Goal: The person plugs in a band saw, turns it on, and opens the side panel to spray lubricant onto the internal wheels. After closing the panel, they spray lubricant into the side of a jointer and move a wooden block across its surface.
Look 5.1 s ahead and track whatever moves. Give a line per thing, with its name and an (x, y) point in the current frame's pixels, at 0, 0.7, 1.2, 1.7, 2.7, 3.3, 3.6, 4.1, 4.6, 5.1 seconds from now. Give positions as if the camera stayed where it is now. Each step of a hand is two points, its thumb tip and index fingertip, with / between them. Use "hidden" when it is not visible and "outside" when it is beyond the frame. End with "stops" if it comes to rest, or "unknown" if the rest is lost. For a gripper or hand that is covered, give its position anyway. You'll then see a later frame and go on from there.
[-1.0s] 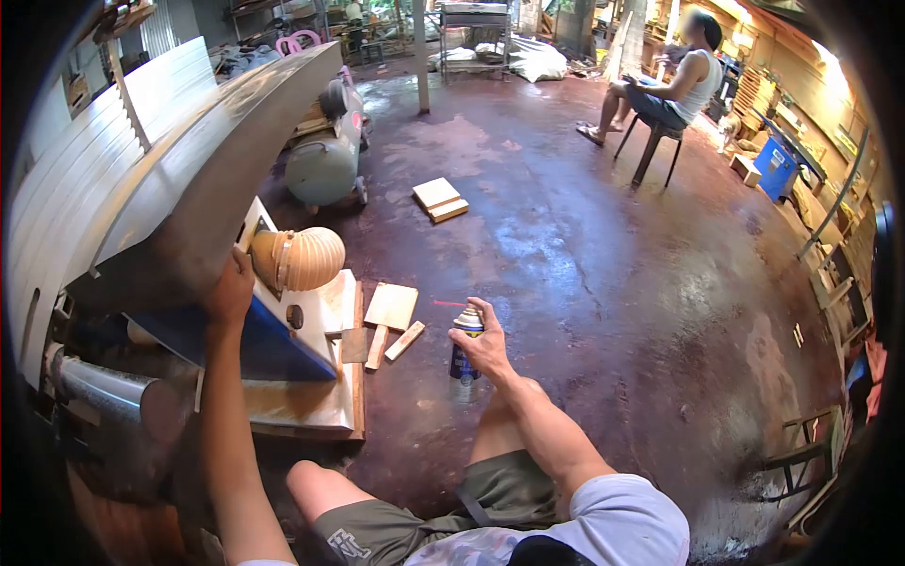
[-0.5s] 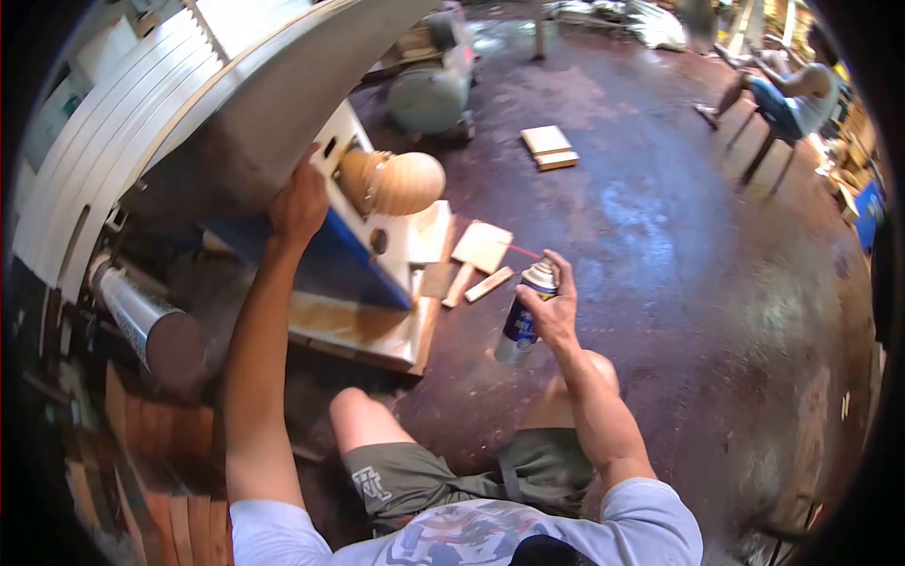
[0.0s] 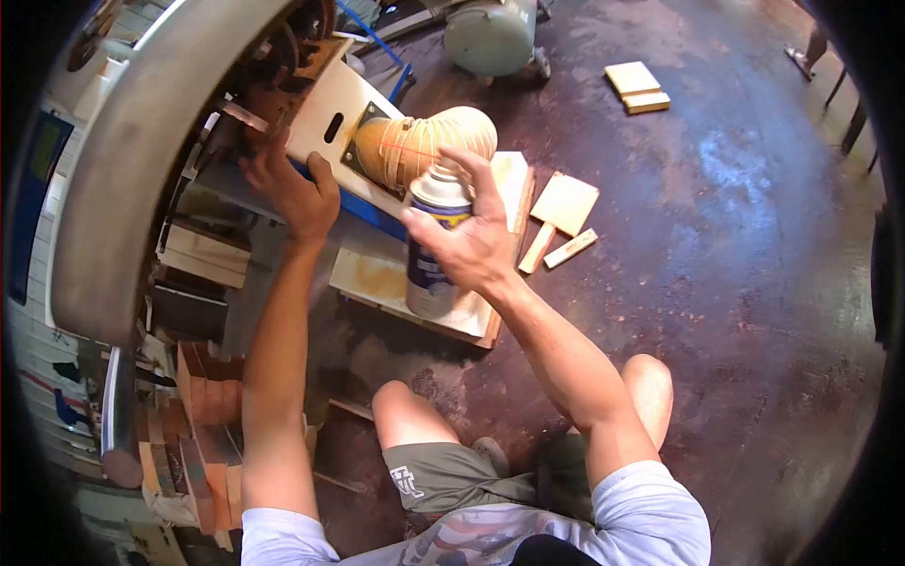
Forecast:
blue and yellow WD-40 spray can: (437, 243) (385, 211) (384, 207) (383, 211) (542, 363) (573, 334) (576, 335) (566, 334) hidden hidden
left hand: (315, 153)/(283, 125) (314, 158)/(278, 131) (316, 155)/(279, 132) (317, 154)/(281, 131) (321, 166)/(278, 130) (361, 220)/(304, 141) (352, 218)/(315, 140) (359, 219)/(318, 146) stops
right hand: (412, 217)/(444, 149) (359, 183)/(390, 137) (360, 183)/(388, 136) (357, 187)/(387, 138) (519, 359)/(569, 315) (560, 336)/(596, 299) (569, 337)/(592, 303) (562, 333)/(577, 299) (425, 211)/(442, 214) (412, 236)/(416, 210)

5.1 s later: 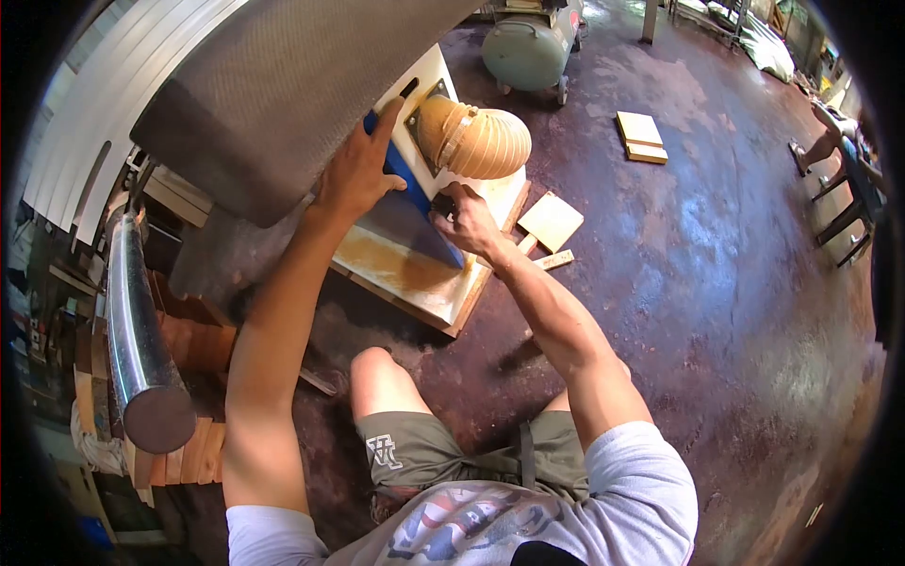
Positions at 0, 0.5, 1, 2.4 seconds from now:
left hand: (405, 183)/(400, 102) (404, 185)/(399, 103) (404, 184)/(400, 102) (401, 203)/(387, 141)
right hand: (435, 213)/(444, 191) (432, 215)/(434, 199) (455, 240)/(457, 205) (517, 351)/(539, 329)

